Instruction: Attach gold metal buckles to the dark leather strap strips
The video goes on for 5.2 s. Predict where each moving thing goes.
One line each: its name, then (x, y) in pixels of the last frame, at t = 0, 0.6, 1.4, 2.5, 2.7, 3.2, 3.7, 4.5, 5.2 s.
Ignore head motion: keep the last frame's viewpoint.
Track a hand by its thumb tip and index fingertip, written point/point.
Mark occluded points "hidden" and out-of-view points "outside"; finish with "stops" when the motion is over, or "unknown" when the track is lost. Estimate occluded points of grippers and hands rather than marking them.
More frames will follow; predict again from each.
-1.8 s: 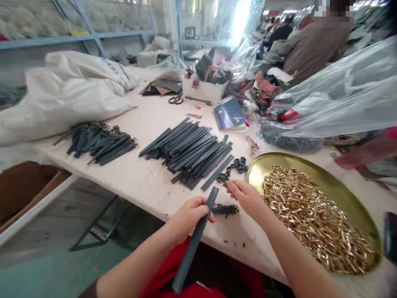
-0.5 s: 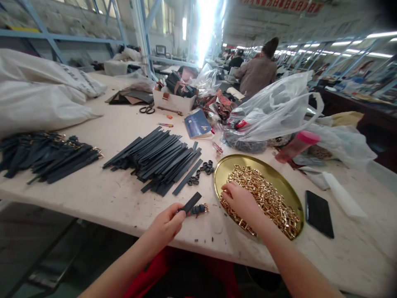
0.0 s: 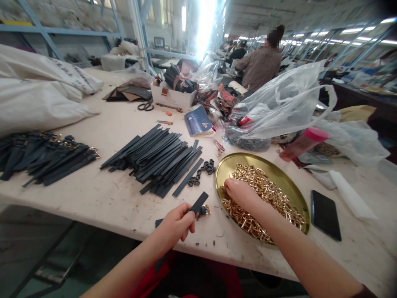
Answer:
dark leather strap: (183, 223) (188, 241) (185, 240) (186, 239) (184, 238) (177, 266) (176, 247) (183, 239) (189, 233)
gold metal buckle: hidden (210, 242) (210, 237) (200, 242) (201, 249) (197, 237) (194, 227) (196, 243) (191, 231)
left hand: (194, 215)/(196, 219) (205, 213)/(202, 218) (198, 236)/(199, 237) (198, 237)/(197, 241) (197, 235)/(195, 241) (197, 233)/(195, 241) (193, 223)/(189, 232) (196, 236)/(192, 245) (195, 235)/(195, 237)
right hand: (229, 187)/(226, 190) (210, 209)/(207, 208) (213, 235)/(211, 234) (203, 240)/(196, 231) (200, 252)/(192, 223) (197, 238)/(198, 226) (192, 243)/(194, 240) (198, 246)/(199, 227) (196, 231)/(196, 231)

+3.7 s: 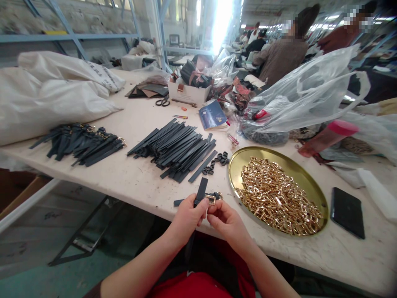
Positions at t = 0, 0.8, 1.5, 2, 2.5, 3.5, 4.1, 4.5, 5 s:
dark leather strap: (195, 217) (200, 212) (205, 207) (206, 211) (204, 206) (204, 198) (207, 212) (201, 210) (209, 211)
gold metal buckle: (211, 200) (214, 211) (208, 204) (209, 208) (200, 205) hidden (207, 211) (213, 206) (224, 208)
small dark keeper loop: hidden hidden hidden hidden hidden (213, 195) (212, 212) (210, 211) hidden
left hand: (209, 199)/(206, 207) (212, 210)/(208, 217) (211, 209)/(210, 212) (212, 211)/(208, 217) (209, 210)/(207, 202) (208, 200)/(207, 208) (206, 213)/(204, 205) (208, 210)/(204, 210) (210, 216)/(209, 211)
right hand: (208, 215)/(209, 214) (214, 216)/(214, 204) (212, 206)/(212, 207) (215, 209)/(212, 209) (219, 195)/(211, 209) (216, 194)/(213, 190) (222, 202)/(212, 207) (213, 205)/(210, 211) (216, 206)/(215, 206)

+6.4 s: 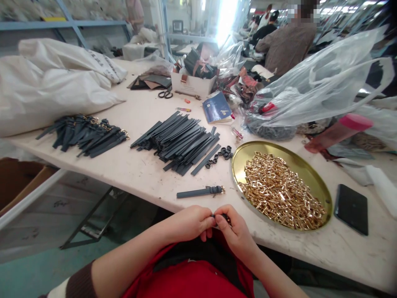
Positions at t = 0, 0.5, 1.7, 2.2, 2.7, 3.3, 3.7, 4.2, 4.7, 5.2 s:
dark leather strap: (214, 218) (205, 185) (195, 194) stops
dark leather strap: (205, 159) (206, 156) (195, 202) (208, 202) (222, 202) (213, 196) (189, 190) (198, 191) (205, 195) (199, 194)
gold metal buckle: hidden hidden hidden hidden hidden hidden hidden hidden (246, 165) (218, 181)
left hand: (216, 221)/(211, 238) (200, 165)/(199, 165) (209, 182)/(212, 184) unknown
right hand: (219, 217)/(216, 218) (212, 180)/(209, 182) (224, 157)/(223, 159) unknown

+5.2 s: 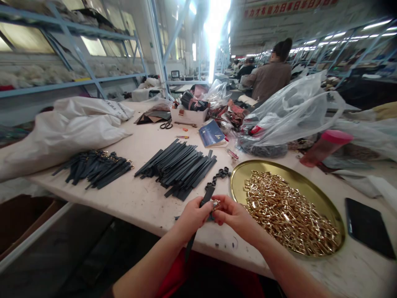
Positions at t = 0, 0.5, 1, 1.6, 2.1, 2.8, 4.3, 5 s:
dark leather strap: (198, 219) (196, 221) (198, 223) (203, 216) (202, 217) (211, 225) (207, 229) (200, 204)
gold metal buckle: (215, 204) (210, 204) (214, 210) (217, 217) (218, 210) (213, 224) (208, 228) hidden
left hand: (215, 203)/(214, 208) (209, 202)/(208, 208) (211, 206)/(209, 215) (213, 218)/(210, 224) (207, 218)/(209, 226) (215, 229)/(214, 237) (212, 233)/(207, 240) (205, 204)/(204, 213)
right hand: (213, 209)/(211, 201) (211, 209)/(210, 196) (215, 213)/(214, 199) (222, 222)/(223, 201) (220, 212)/(218, 208) (218, 223)/(217, 230) (213, 225)/(216, 229) (231, 174)/(230, 176)

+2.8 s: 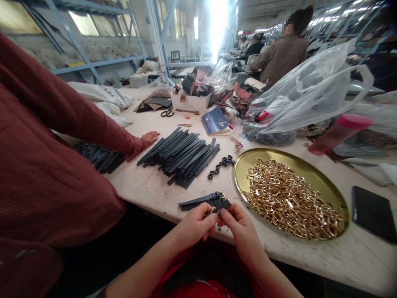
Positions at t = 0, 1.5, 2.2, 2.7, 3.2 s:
dark leather strap: (214, 211) (211, 215) (203, 192) (203, 192) (208, 203)
small dark keeper loop: hidden hidden hidden (232, 162) (220, 197)
left hand: (218, 215)/(217, 222) (216, 218)/(210, 224) (208, 192)/(207, 200) (209, 191)/(207, 199) (215, 202)/(214, 211)
right hand: (221, 209)/(221, 215) (216, 211)/(219, 215) (235, 162)/(234, 164) (230, 164)/(229, 162) (221, 191)/(217, 191)

